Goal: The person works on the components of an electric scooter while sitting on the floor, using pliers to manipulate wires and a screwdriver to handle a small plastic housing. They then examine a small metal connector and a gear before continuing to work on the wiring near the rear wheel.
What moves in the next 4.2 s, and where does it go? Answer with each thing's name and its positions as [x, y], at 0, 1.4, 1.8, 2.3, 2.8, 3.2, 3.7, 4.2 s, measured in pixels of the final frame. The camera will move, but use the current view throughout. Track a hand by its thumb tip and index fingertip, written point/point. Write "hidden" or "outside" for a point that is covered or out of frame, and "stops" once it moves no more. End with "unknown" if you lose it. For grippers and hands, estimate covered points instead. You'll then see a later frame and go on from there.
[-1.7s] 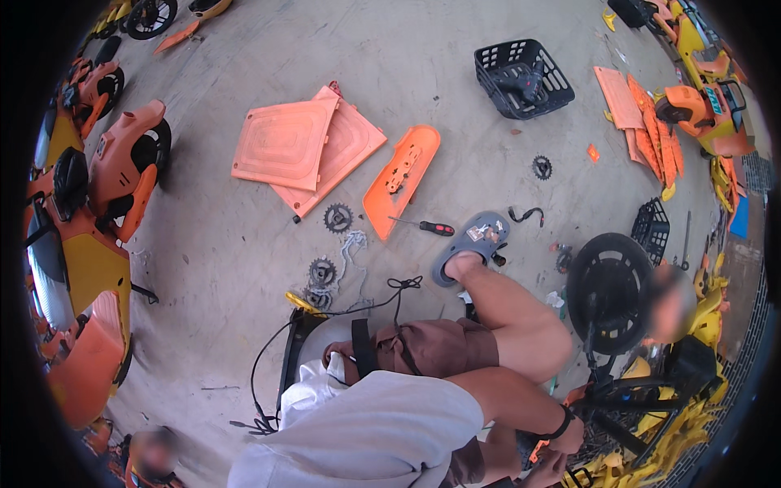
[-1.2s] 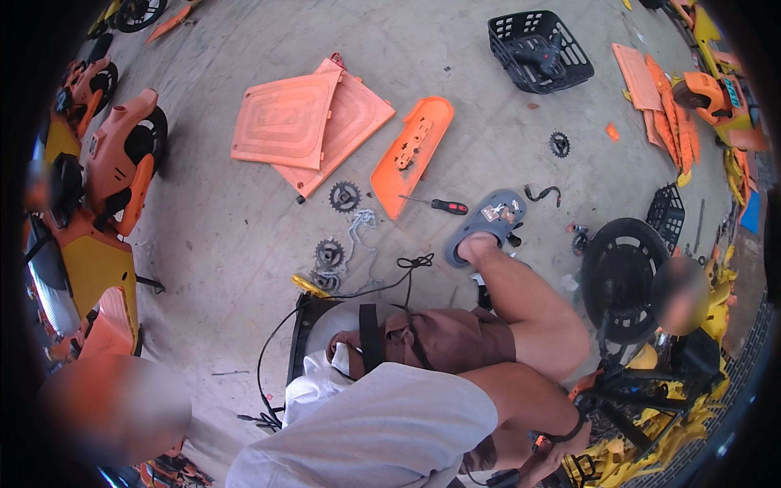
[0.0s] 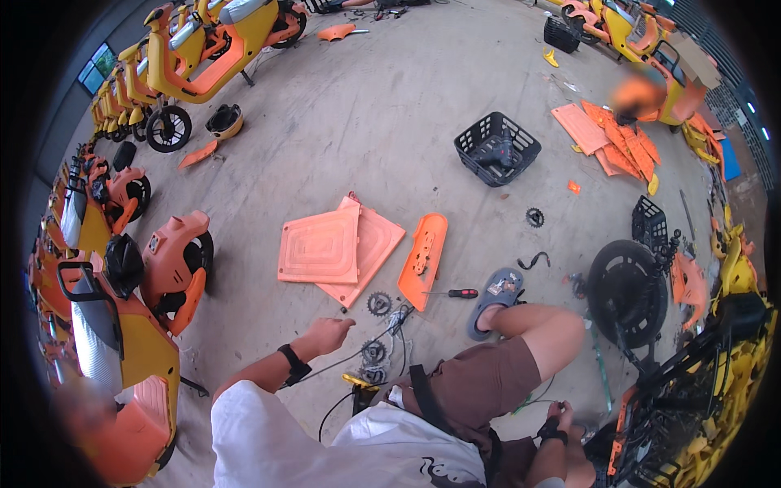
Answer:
knotted black cable: [395, 321] [383, 311] [404, 307] [426, 312] [461, 354] [468, 365] [428, 271] [358, 259]
small translucent plastic cap: hidden hidden [398, 336] [439, 359] [504, 416] [518, 430] [594, 427] [600, 433]
left hand: [343, 333]/[351, 325] [375, 331]/[385, 315] [396, 332]/[410, 311] [431, 357]/[441, 354] [490, 420]/[498, 406] [508, 433]/[511, 418] [462, 329]/[462, 324] [374, 289]/[369, 288]
right hand: [564, 400]/[565, 399] [558, 410]/[556, 406] [554, 407]/[551, 403] [591, 393]/[595, 385] [507, 425]/[527, 412] [518, 438]/[537, 427] [599, 434]/[590, 425] [601, 441]/[593, 434]

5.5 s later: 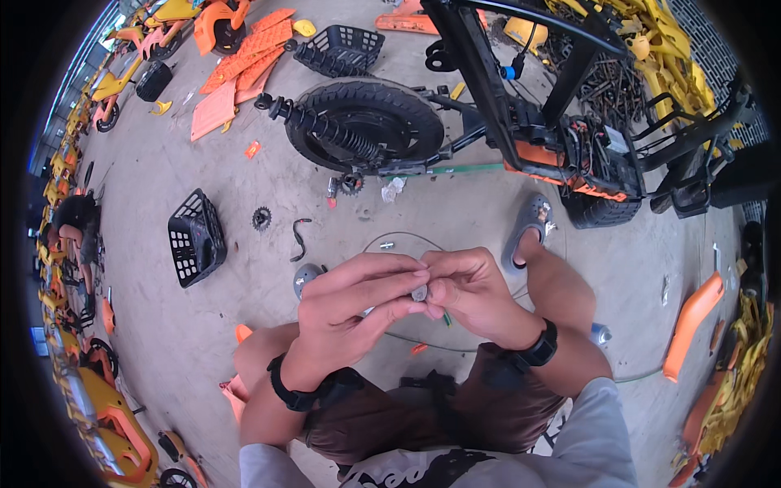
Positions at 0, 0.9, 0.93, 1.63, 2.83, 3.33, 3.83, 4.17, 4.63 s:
small translucent plastic cap: [419, 292] [388, 279] [388, 278] [380, 269] [325, 220] [305, 246] [304, 260] [295, 250] [324, 229]
left hand: [413, 301]/[421, 274] [384, 289]/[387, 262] [383, 288]/[386, 262] [379, 279]/[383, 256] [330, 231]/[328, 210] [316, 260]/[311, 250] [317, 271]/[296, 259] [306, 258]/[290, 245] [324, 233]/[330, 216]
right hand: [426, 289]/[413, 289] [401, 274]/[386, 275] [401, 272]/[386, 274] [394, 269]/[382, 265] [425, 252]/[422, 259] [435, 330]/[438, 329] [420, 332]/[424, 331] [417, 326]/[422, 327] [396, 254]/[389, 247]

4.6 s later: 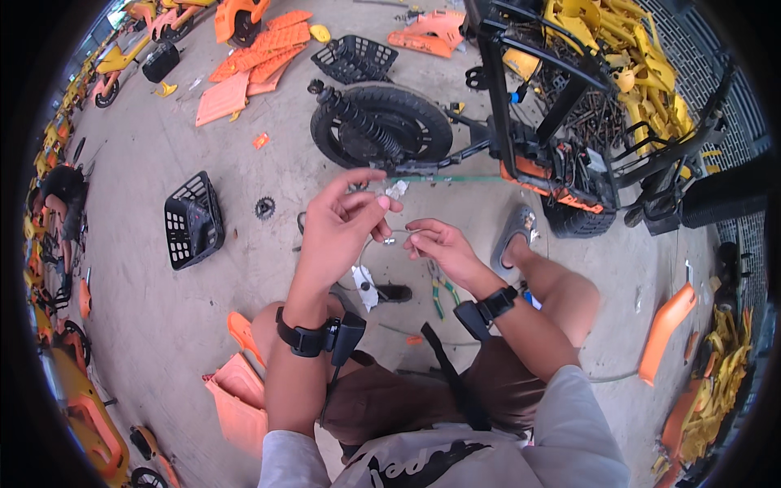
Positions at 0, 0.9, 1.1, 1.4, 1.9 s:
small translucent plastic cap: [386, 196] [426, 207] [418, 207] [414, 212] [413, 217]
left hand: [387, 199]/[389, 187] [421, 205]/[432, 187] [411, 208]/[426, 199] [406, 212]/[422, 200] [404, 214]/[423, 212]
right hand: [418, 237]/[410, 232] [458, 207]/[448, 192] [452, 219]/[451, 206] [451, 223]/[452, 213] [451, 234]/[449, 214]

